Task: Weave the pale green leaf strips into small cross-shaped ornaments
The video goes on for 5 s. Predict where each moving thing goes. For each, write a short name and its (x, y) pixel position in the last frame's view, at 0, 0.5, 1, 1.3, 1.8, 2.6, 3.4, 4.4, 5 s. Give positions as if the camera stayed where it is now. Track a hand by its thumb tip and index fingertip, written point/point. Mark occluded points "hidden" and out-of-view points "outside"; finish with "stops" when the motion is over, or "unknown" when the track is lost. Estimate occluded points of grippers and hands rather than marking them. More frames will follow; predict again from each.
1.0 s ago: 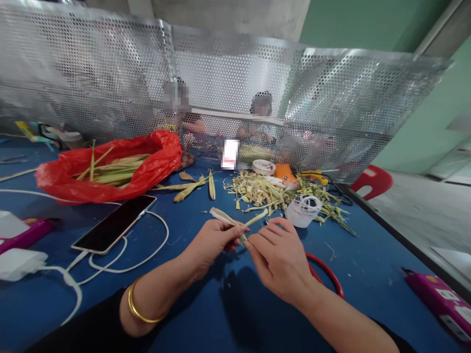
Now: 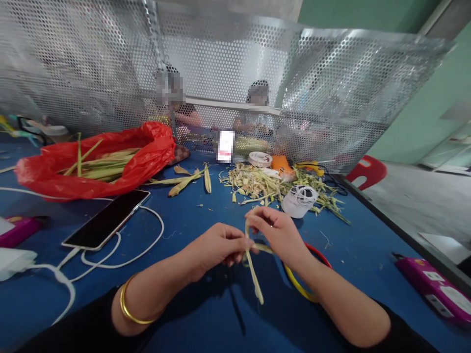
pale green woven leaf-strip cross: (248, 247) (243, 235) (230, 207) (235, 213) (230, 212) (234, 220) (244, 236) (236, 213) (235, 214)
left hand: (257, 242)/(255, 256) (253, 231)/(252, 244) (234, 208)/(237, 204) (242, 216)/(241, 209) (238, 216)/(239, 209) (244, 218)/(244, 222) (253, 234)/(251, 243) (241, 216)/(239, 208) (244, 218)/(242, 210)
right hand: (250, 218)/(248, 223) (248, 219)/(248, 227) (262, 204)/(261, 209) (232, 235)/(239, 249) (240, 226)/(244, 242) (249, 217)/(251, 230) (248, 218)/(252, 229) (237, 234)/(240, 244) (247, 217)/(247, 224)

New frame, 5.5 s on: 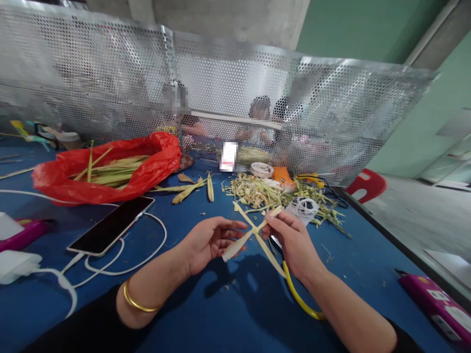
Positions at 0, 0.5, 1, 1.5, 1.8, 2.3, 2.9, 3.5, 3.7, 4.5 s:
pale green woven leaf-strip cross: (255, 230) (247, 248) (248, 260) (244, 238) (246, 232) (246, 229) (250, 232) (250, 232) (250, 233) (241, 231)
left hand: (239, 224)/(246, 227) (255, 239)/(253, 249) (260, 253)/(250, 271) (251, 234)/(257, 239) (246, 236)/(254, 228) (250, 228)/(255, 228) (252, 235)/(255, 232) (255, 234)/(253, 231) (253, 232)/(251, 229) (247, 228)/(246, 226)
right hand: (267, 214)/(267, 223) (267, 215)/(264, 211) (256, 233)/(256, 238) (252, 240)/(247, 243) (254, 239)/(248, 238) (256, 237)/(249, 235) (255, 236)/(254, 243) (252, 232)/(253, 236) (250, 233)/(253, 234) (252, 241)/(242, 243)

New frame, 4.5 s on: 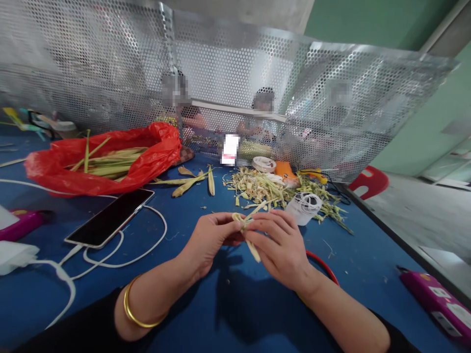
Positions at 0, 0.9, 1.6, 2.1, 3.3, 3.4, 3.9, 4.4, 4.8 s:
pale green woven leaf-strip cross: (244, 226) (250, 227) (247, 227) (249, 234) (249, 233) (250, 229) (248, 232) (250, 237) (252, 244)
left hand: (249, 223)/(248, 221) (256, 232)/(253, 223) (247, 224)/(246, 224) (251, 230)/(250, 229) (254, 228)/(244, 230) (253, 228)/(244, 228) (251, 229)/(243, 227) (252, 235)/(247, 234) (250, 242)/(250, 240)
right hand: (255, 236)/(244, 238) (251, 227)/(257, 237) (253, 228)/(248, 228) (251, 225)/(252, 237) (255, 222)/(255, 225) (257, 221)/(256, 227) (256, 232)/(259, 240) (259, 231)/(254, 217) (253, 228)/(251, 237)

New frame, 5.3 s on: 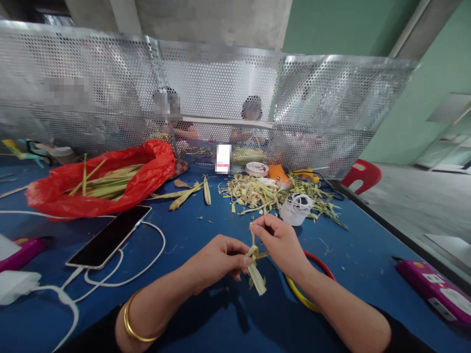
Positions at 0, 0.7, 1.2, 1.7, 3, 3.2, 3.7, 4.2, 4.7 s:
pale green woven leaf-strip cross: (253, 258) (251, 258) (239, 235) (238, 229) (238, 228) (236, 228) (239, 230) (236, 228) (241, 238)
left hand: (257, 263)/(255, 271) (257, 256)/(258, 265) (247, 233)/(247, 241) (244, 225)/(246, 234) (244, 231)/(240, 221) (239, 225)/(236, 220) (247, 233)/(242, 227) (242, 227)/(241, 221) (250, 235)/(249, 235)
right hand: (253, 226)/(254, 235) (249, 228)/(248, 233) (258, 225)/(252, 220) (236, 240)/(234, 243) (236, 244)/(239, 257) (233, 248)/(238, 263) (236, 239)/(241, 260) (243, 230)/(240, 240) (249, 229)/(251, 238)

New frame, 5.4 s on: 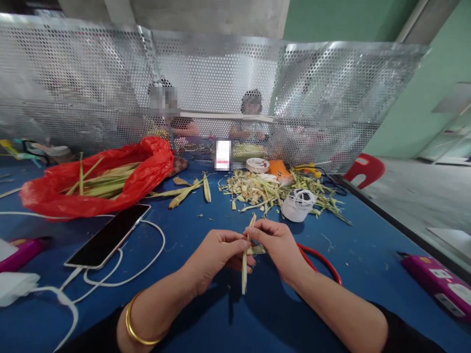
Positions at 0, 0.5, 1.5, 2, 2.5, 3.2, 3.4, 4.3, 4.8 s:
pale green woven leaf-strip cross: (246, 249) (251, 248) (235, 212) (237, 217) (241, 229) (250, 234) (238, 211) (242, 219) (241, 219)
left hand: (254, 240)/(255, 249) (253, 234)/(257, 250) (242, 213)/(243, 208) (243, 219)/(240, 215) (247, 222)/(249, 230) (252, 227)/(255, 239) (240, 212)/(242, 210) (246, 221)/(244, 215) (246, 219)/(242, 214)
right hand: (247, 228)/(249, 238) (251, 218)/(246, 233) (242, 228)/(249, 242) (245, 234)/(256, 252) (250, 217)/(254, 226) (260, 218)/(255, 214) (254, 233)/(248, 230) (237, 234)/(244, 251) (235, 233)/(242, 251)

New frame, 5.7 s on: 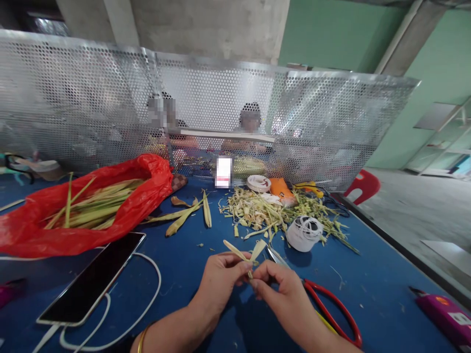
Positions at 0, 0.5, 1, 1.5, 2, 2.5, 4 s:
pale green woven leaf-strip cross: (249, 262) (254, 275) (255, 276) (257, 280) (258, 284) (250, 261) (247, 253)
left hand: (254, 263)/(253, 259) (263, 269)/(261, 273) (261, 265)/(257, 278) (264, 267)/(260, 284) (265, 277)/(264, 289) (258, 261)/(254, 261) (250, 256)/(244, 246)
right hand: (250, 279)/(255, 290) (259, 261)/(263, 271) (258, 261)/(261, 267) (259, 261)/(263, 273) (262, 255)/(262, 266) (261, 264)/(257, 270) (257, 274)/(258, 292)

